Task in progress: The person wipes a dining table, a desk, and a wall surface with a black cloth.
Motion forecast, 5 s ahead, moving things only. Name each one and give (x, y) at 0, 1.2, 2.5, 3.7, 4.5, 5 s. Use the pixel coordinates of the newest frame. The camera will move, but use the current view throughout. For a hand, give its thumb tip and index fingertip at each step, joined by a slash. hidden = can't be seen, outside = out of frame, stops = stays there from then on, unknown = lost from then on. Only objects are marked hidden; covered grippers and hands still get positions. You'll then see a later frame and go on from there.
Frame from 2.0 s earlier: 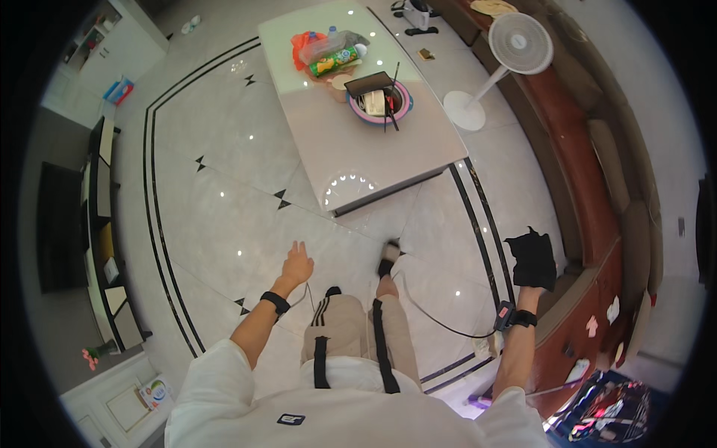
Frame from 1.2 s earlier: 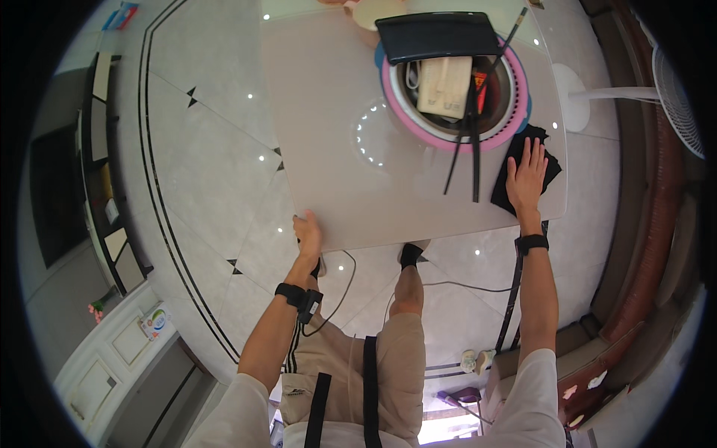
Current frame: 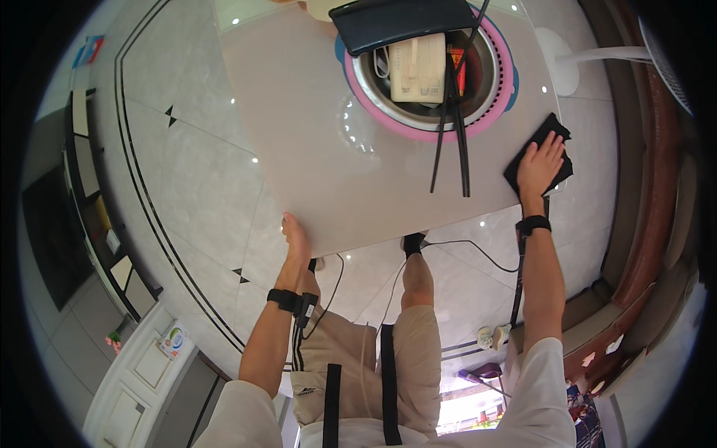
black cloth: (539, 158) (502, 202) (360, 54) (345, 157) (249, 17) (300, 175)
left hand: (284, 212)/(292, 210) (260, 116)/(269, 133) (250, 25)/(243, 52) (250, 26)/(248, 53) outside outside
right hand: (533, 141)/(553, 130) (502, 194)/(525, 188) (347, 41)/(380, 26) (341, 146)/(371, 145) (240, 13)/outside (318, 164)/(337, 184)

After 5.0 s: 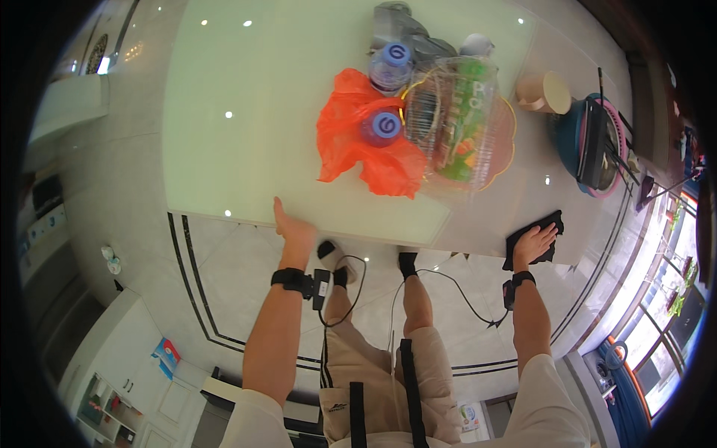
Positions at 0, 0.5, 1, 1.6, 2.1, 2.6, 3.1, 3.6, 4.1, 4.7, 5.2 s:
black cloth: (533, 240) (374, 210) (194, 188) (400, 221) (236, 172) (205, 157) (347, 127) (208, 135) (218, 127) (338, 135) (191, 90)
left hand: (275, 196)/(290, 200) (274, 206)/(294, 213) (169, 188)/(173, 191) (179, 180)/(183, 187) (186, 182)/(194, 186) (170, 160)/(185, 159) (186, 155)/(185, 163) (181, 148)/(201, 159) (175, 69)/(192, 78) (192, 59)/(188, 80) (195, 58)/(201, 75)
right hand: (536, 224)/(552, 221) (359, 196)/(385, 178) (181, 199)/(177, 174) (389, 197)/(409, 180) (222, 173)/(230, 145) (193, 167)/(192, 139) (338, 130)/(355, 100) (194, 137)/(205, 111) (205, 127)/(217, 102) (331, 119)/(360, 107) (181, 85)/(199, 66)

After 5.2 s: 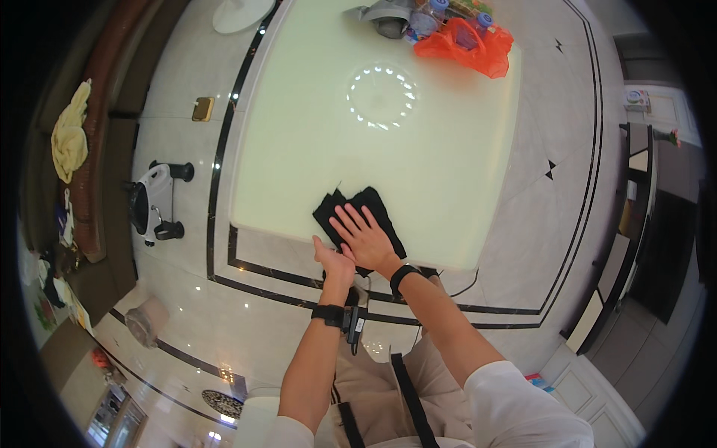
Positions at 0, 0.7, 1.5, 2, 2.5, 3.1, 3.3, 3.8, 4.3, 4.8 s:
black cloth: (358, 227) (398, 113) (266, 186) (323, 185) (473, 244) (264, 182) (265, 179) (460, 233) (400, 176) (285, 116)
left hand: (311, 232)/(323, 239) (237, 205)/(253, 218) (239, 207)/(262, 210) (238, 179)/(241, 183) (243, 183)/(231, 190) (240, 155)/(253, 167) (244, 118)/(250, 130) (265, 100)/(251, 119) (267, 101)/(255, 122) (258, 55)/(256, 78)
right hand: (346, 242)/(335, 214) (380, 116)/(384, 87) (250, 193)/(254, 163) (305, 190)/(314, 160) (475, 232)/(495, 228) (245, 182)/(261, 158) (242, 184)/(252, 156) (458, 218)/(481, 218) (387, 159)/(416, 154) (267, 107)/(293, 91)

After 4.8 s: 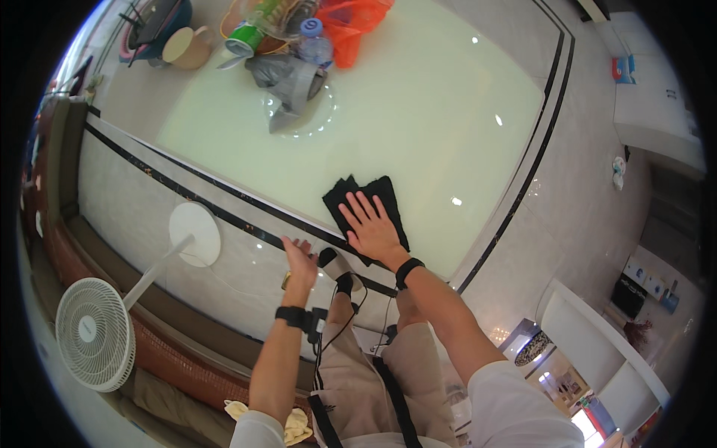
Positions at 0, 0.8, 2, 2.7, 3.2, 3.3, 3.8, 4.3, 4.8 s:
black cloth: (366, 216) (405, 87) (232, 111) (207, 88) (229, 51) (228, 64) (285, 152) (166, 114) (132, 89)
left hand: (279, 234)/(296, 236) (248, 178)/(253, 202) (169, 136)/(183, 153) (177, 147)/(188, 164) (176, 149)/(187, 163) (176, 149)/(187, 163) (181, 145)/(196, 166) (138, 145)/(155, 148) (129, 149)/(152, 147)
right hand: (350, 232)/(342, 204) (384, 91)/(391, 64) (219, 124)/(221, 95) (194, 100)/(195, 75) (216, 59)/(220, 35) (215, 75)/(218, 50) (274, 161)/(284, 129) (161, 127)/(162, 100) (125, 100)/(124, 82)

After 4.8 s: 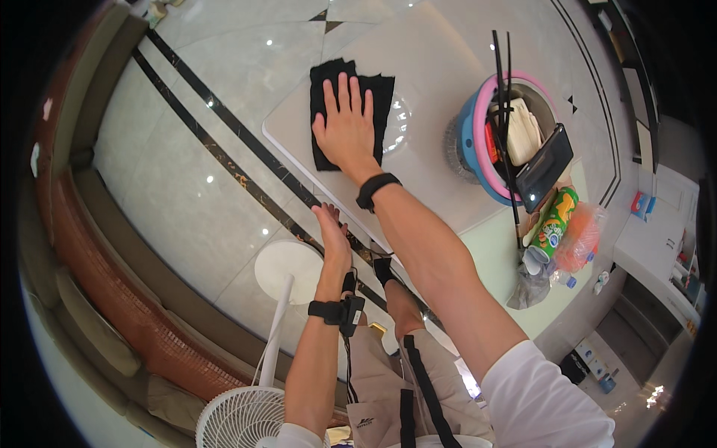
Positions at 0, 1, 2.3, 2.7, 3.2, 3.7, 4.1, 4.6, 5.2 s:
black cloth: (350, 114) (489, 282) (508, 321) (495, 343) (474, 388) (500, 433) (500, 441) hidden hidden
left hand: (311, 205)/(327, 200) (392, 263)/(386, 257) (445, 307)/(436, 305) (483, 342)/(473, 337) (493, 397)/(503, 382) (497, 443)/(506, 440) outside/(505, 446) (497, 446)/(499, 446) (506, 427)/(509, 426)
right hand: (321, 117)/(332, 82) (477, 273)/(499, 261) (504, 313)/(520, 309) (503, 342)/(504, 343) (479, 393)/(482, 382) (489, 434)/(497, 426) (492, 444)/(498, 437) unknown

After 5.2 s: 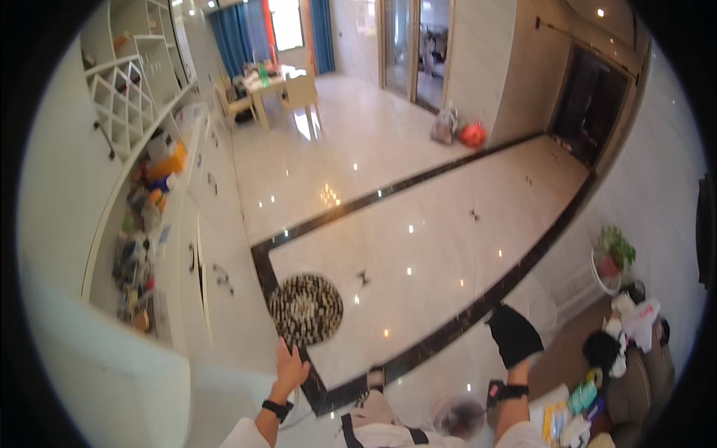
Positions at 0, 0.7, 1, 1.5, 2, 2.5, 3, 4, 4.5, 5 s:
black cloth: hidden hidden (438, 125) (423, 103) (398, 82) (387, 72) (366, 65) (300, 78) (297, 86) (291, 82)
left hand: (304, 369)/(291, 350) (344, 183)/(343, 182) (337, 155)/(336, 155) (348, 116)/(347, 119) (342, 100)/(340, 103) (340, 90)/(340, 89) (329, 81)/(325, 78) (298, 91)/(298, 97) stops

